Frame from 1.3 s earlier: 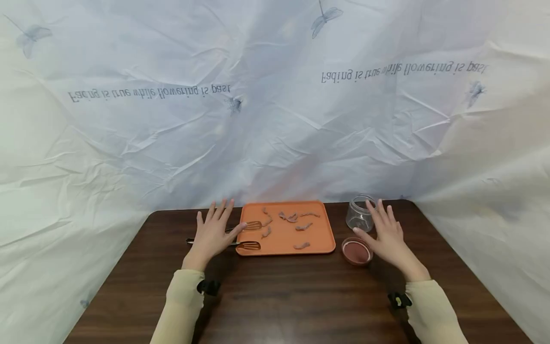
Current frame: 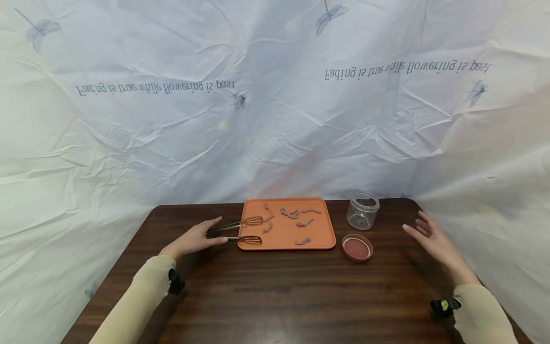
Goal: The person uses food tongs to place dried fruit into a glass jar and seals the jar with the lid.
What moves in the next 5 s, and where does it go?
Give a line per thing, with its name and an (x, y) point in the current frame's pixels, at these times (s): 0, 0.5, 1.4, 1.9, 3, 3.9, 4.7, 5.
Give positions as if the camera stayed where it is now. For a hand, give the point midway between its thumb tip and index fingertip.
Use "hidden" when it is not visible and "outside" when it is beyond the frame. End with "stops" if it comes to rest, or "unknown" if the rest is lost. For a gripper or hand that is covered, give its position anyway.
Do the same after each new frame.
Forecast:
metal food tongs: (237, 231) (238, 231) (239, 232) (239, 233) (240, 208) (247, 223) (243, 230) (243, 230)
clear glass jar: (363, 211) (363, 211) (363, 211) (363, 213) (347, 217) stops
left hand: (223, 230) (225, 234) (225, 237) (225, 237) (225, 215) (232, 227) (228, 236) (228, 238)
right hand: (418, 219) (415, 222) (383, 215) (377, 209) (360, 214) stops

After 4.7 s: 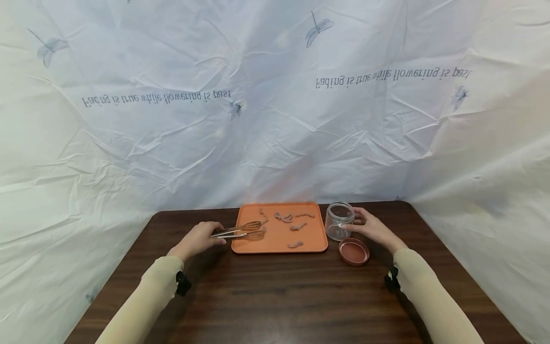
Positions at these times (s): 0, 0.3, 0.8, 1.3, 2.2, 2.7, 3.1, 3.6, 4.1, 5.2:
metal food tongs: (239, 232) (239, 233) (239, 234) (242, 233) (248, 206) (269, 191) (292, 185) (311, 192) (317, 207) (287, 204)
short dried fruit strip: (264, 231) (264, 231) (261, 232) (268, 233) (274, 205) (297, 192) (321, 187) (341, 194) hidden (337, 229)
left hand: (225, 239) (225, 241) (226, 242) (229, 241) (234, 215) (255, 198) (278, 190) (297, 196) (304, 213) (274, 209)

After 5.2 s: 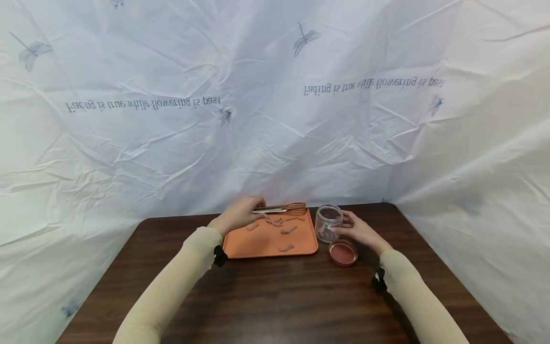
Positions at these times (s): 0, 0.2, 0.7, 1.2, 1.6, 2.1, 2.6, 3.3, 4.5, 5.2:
metal food tongs: (281, 209) (279, 215) (274, 235) (270, 246) (269, 246) (269, 247) (270, 245) (268, 207) (298, 189) (315, 205)
thick curved dried fruit strip: (286, 248) (286, 248) (286, 248) (286, 248) (286, 248) (288, 248) (288, 247) (287, 206) (320, 185) (334, 204)
left hand: (268, 215) (265, 222) (260, 242) (259, 248) (259, 244) (260, 246) (259, 241) (253, 216) (285, 197) (303, 213)

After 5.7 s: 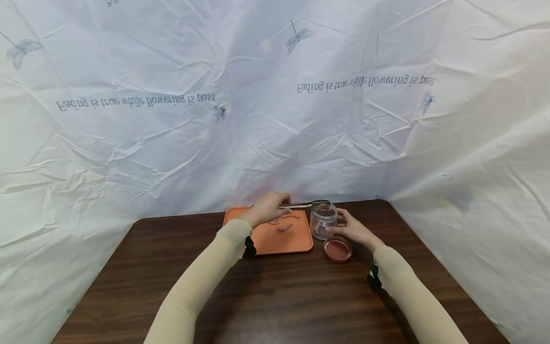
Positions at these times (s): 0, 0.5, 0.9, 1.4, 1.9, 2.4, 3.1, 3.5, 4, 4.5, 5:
metal food tongs: (305, 205) (304, 201) (303, 202) (274, 193) (246, 194) (242, 204) (236, 214) stops
left hand: (294, 212) (293, 209) (292, 207) (264, 201) (235, 202) (231, 213) (225, 223) (225, 224) (224, 226) stops

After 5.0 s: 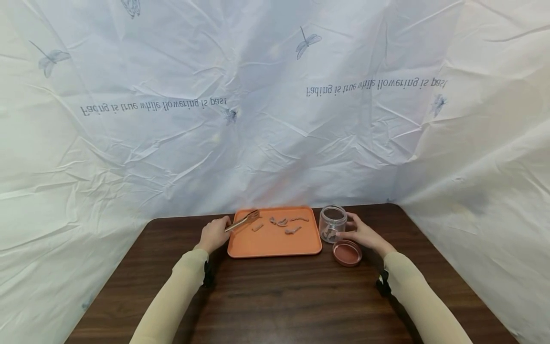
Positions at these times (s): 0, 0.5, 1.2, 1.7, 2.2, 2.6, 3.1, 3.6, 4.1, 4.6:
metal food tongs: (243, 221) (243, 217) (233, 187) (223, 155) (239, 156) (261, 153) (285, 152) (303, 162) (313, 182) (314, 199)
thin dried fruit strip: (258, 216) (257, 212) (251, 178) (242, 144) (260, 145) (283, 140) (307, 142) (325, 151) (336, 174) (337, 194)
left hand: (232, 232) (232, 228) (222, 199) (212, 169) (228, 170) (252, 166) (275, 166) (292, 174) (302, 194) (305, 210)

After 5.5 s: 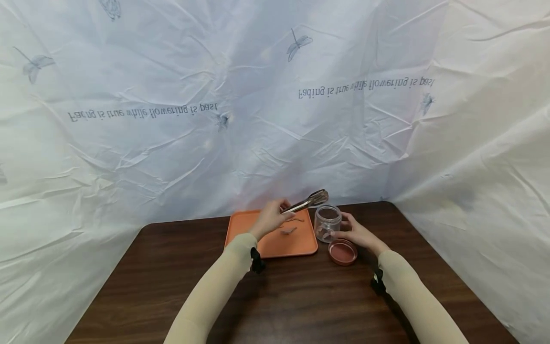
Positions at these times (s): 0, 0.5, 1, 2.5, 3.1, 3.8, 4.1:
metal food tongs: (305, 203) (283, 198) (266, 217) (240, 235) (239, 230) (243, 239) (243, 240)
left hand: (296, 213) (274, 208) (255, 228) (228, 246) (228, 241) (232, 249) (232, 251)

